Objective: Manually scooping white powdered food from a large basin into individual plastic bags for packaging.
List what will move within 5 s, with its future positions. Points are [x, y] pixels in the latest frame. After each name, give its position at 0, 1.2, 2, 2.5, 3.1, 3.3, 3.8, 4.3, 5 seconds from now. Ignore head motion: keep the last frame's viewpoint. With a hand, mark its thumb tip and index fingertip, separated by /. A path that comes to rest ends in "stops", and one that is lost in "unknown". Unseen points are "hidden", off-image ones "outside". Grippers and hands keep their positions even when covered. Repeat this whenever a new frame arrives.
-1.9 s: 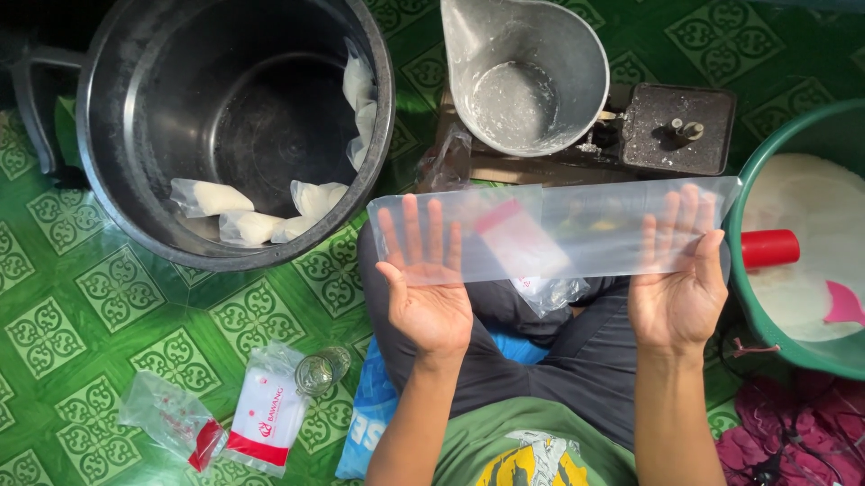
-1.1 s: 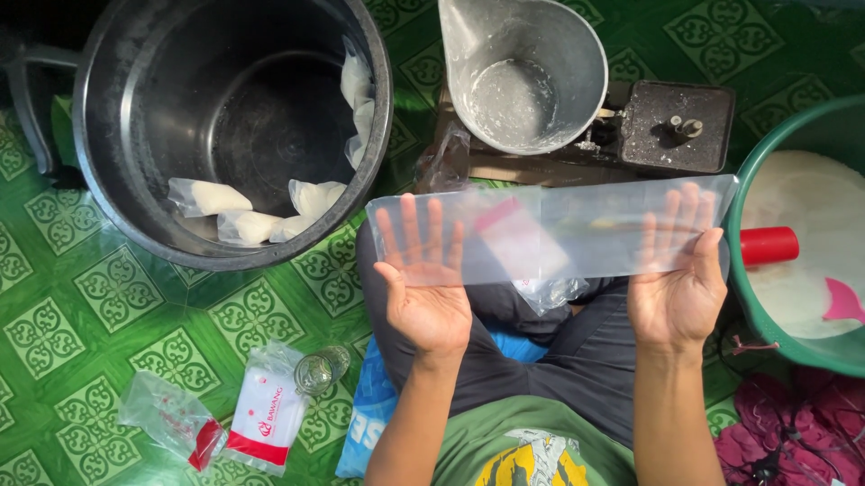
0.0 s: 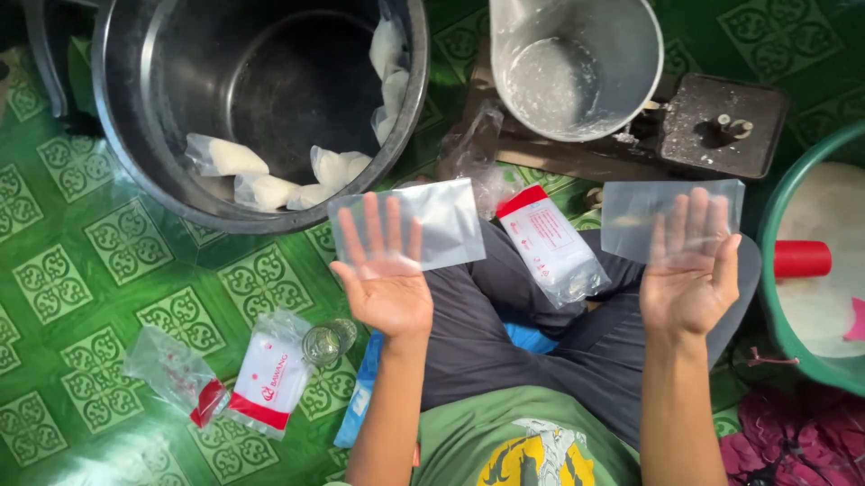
clear plastic bag: [408, 228] [430, 240] [499, 253] [560, 243] [560, 267] [562, 264] [561, 268] [550, 266] [561, 263]
clear plastic bag: [670, 221] [567, 262] hidden hidden hidden hidden hidden hidden hidden
left hand: [333, 263]/[344, 212] [353, 264]/[368, 215] [420, 258]/[441, 212] [508, 257]/[495, 243] [580, 291]/[558, 251] [576, 287]/[557, 250] [550, 273]/[557, 257] [524, 257]/[542, 274] [543, 276]/[564, 257]
right hand: [739, 240]/[718, 203] [574, 259]/[557, 234] [563, 257]/[559, 252] [580, 254]/[582, 250] [553, 270]/[562, 272] [556, 270]/[562, 273] [561, 263]/[573, 268] [575, 265]/[581, 261] [581, 263]/[575, 250]

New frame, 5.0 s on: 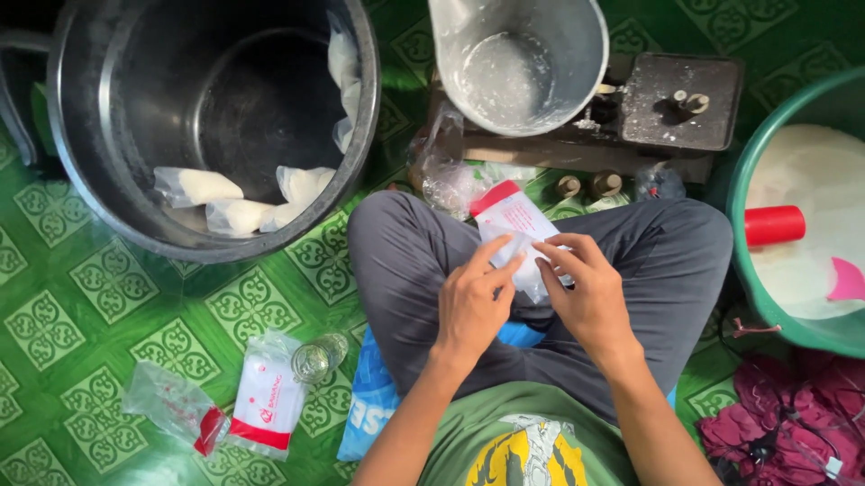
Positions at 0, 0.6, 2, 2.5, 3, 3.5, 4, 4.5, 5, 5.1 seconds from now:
clear plastic bag: [523, 262] [631, 261] [768, 279] [799, 245] [789, 225] [835, 218] [863, 213] outside [853, 229] [848, 233]
red plastic cup: [774, 225] [774, 225] [782, 233] [847, 241] outside outside outside outside outside outside
left hand: [507, 276]/[525, 256] [609, 272]/[636, 241] [750, 287]/[774, 254] [787, 249]/[810, 218] [800, 234]/[812, 198] [847, 233]/[855, 195] outside outside [838, 243]/outside [834, 245]/[862, 201]
right hand: [542, 260]/[534, 248] [653, 269]/[653, 260] [751, 244]/[791, 222] [832, 247]/outside outside outside outside outside outside outside

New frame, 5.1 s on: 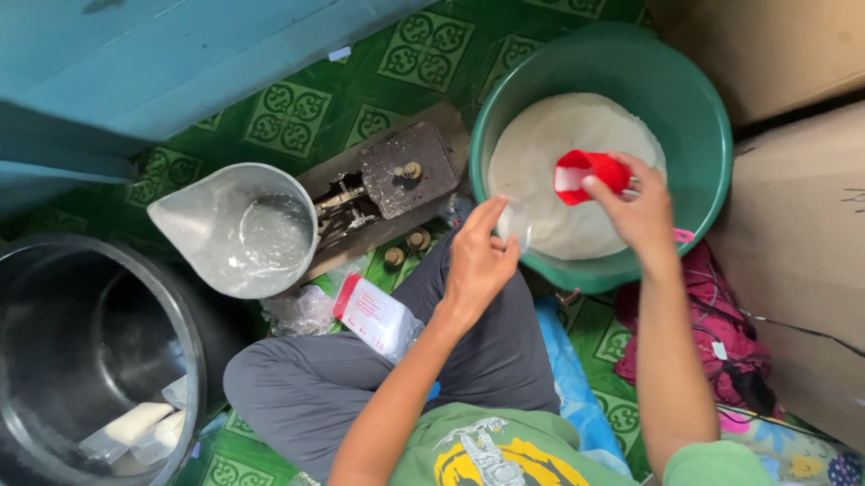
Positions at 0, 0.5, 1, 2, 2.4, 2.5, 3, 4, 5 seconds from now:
clear plastic bag: [514, 227] [501, 244] [509, 239] [511, 219] [519, 213] [520, 211] [523, 213] [496, 240] [396, 301]
red plastic cup: [591, 177] [567, 196] [557, 206] [555, 199] [559, 197] [562, 196] [567, 197] [568, 204] [556, 238]
left hand: [510, 242]/[506, 199] [498, 262]/[491, 220] [503, 253]/[506, 225] [516, 232]/[509, 195] [529, 226]/[522, 187] [531, 225]/[524, 185] [530, 223]/[536, 181] [494, 260]/[490, 216] [393, 324]/[382, 284]
right hand: [582, 183]/[610, 152] [552, 215]/[566, 185] [555, 210]/[568, 186] [539, 210]/[566, 164] [526, 214]/[559, 166] [525, 215]/[560, 168] [527, 219]/[563, 172] [547, 221]/[569, 192] [406, 281]/[404, 268]

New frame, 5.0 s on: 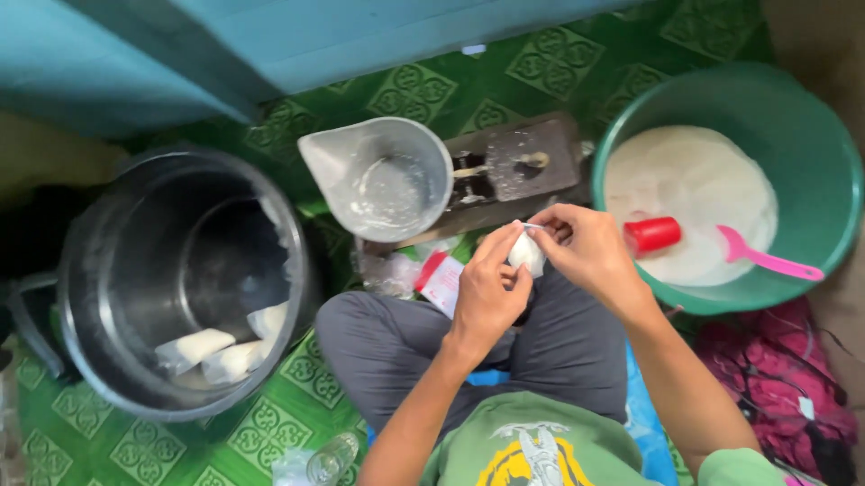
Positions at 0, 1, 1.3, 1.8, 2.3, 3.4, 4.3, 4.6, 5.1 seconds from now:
clear plastic bag: [526, 251] [405, 224] [399, 220] [410, 211] [439, 198] [434, 198] [413, 204] [402, 204] [429, 206]
left hand: [521, 270]/[522, 231] [395, 215]/[393, 207] [374, 209]/[387, 192] [381, 208]/[399, 191] [414, 205]/[428, 196] [416, 205]/[416, 175] [418, 232]/[410, 229] [403, 236]/[395, 234] [434, 235]/[427, 222]
right hand: [538, 237]/[538, 225] [415, 199]/[414, 194] [409, 192]/[412, 192] [426, 201]/[428, 193] [447, 202]/[455, 197] [457, 195]/[464, 186] [420, 186]/[418, 183] [411, 177]/[410, 180] [425, 196]/[425, 188]

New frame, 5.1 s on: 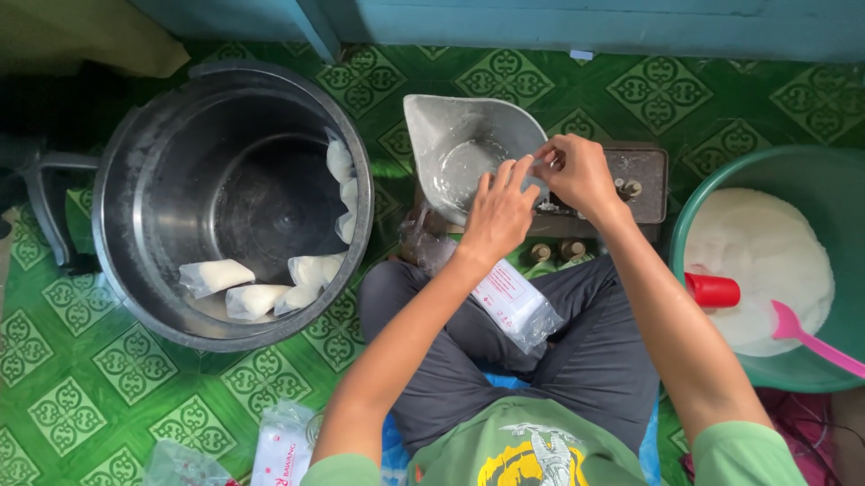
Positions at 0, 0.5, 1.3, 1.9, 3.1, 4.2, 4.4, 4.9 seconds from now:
clear plastic bag: [537, 180] [529, 180] [503, 223] [505, 287] [545, 320] [540, 323] [537, 310] [523, 325]
left hand: [529, 210]/[528, 195] [519, 206]/[517, 191] [534, 249]/[480, 197] [514, 314]/[496, 277] [527, 338]/[503, 297] [503, 332]/[492, 319] [499, 329]/[488, 317] [512, 332]/[486, 285]
right hand: [538, 169]/[540, 161] [527, 181]/[533, 160] [529, 203]/[521, 201] [579, 240]/[530, 218] [563, 271]/[545, 284] [553, 269]/[501, 266] stops

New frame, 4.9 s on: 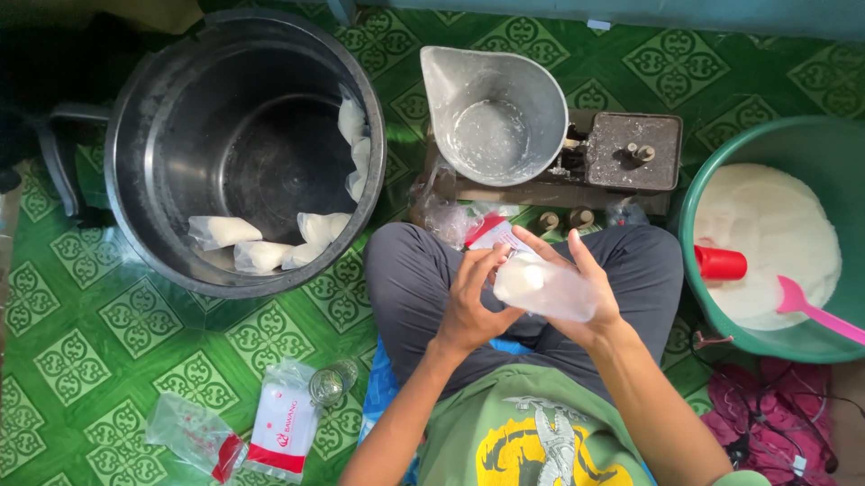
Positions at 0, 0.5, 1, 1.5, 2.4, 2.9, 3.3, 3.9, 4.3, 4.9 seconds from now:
clear plastic bag: [543, 288] [495, 290] [509, 289] [503, 280] [515, 264] [543, 167] [528, 126] [530, 135] [536, 140] [545, 134]
left hand: [532, 294]/[509, 245] [521, 301]/[510, 247] [512, 292]/[502, 245] [487, 290]/[484, 244] [516, 294]/[490, 232] [517, 202]/[524, 142] [525, 164]/[523, 118] [517, 166]/[521, 126] [535, 155]/[526, 116] [533, 140]/[524, 107]
right hand: [582, 230]/[518, 227] [582, 230]/[513, 220] [577, 240]/[549, 201] [524, 295]/[529, 279] [553, 273]/[543, 241] [590, 161]/[581, 138] [546, 125]/[544, 94] [548, 141]/[540, 103] [560, 150]/[555, 118] [550, 141]/[571, 113]

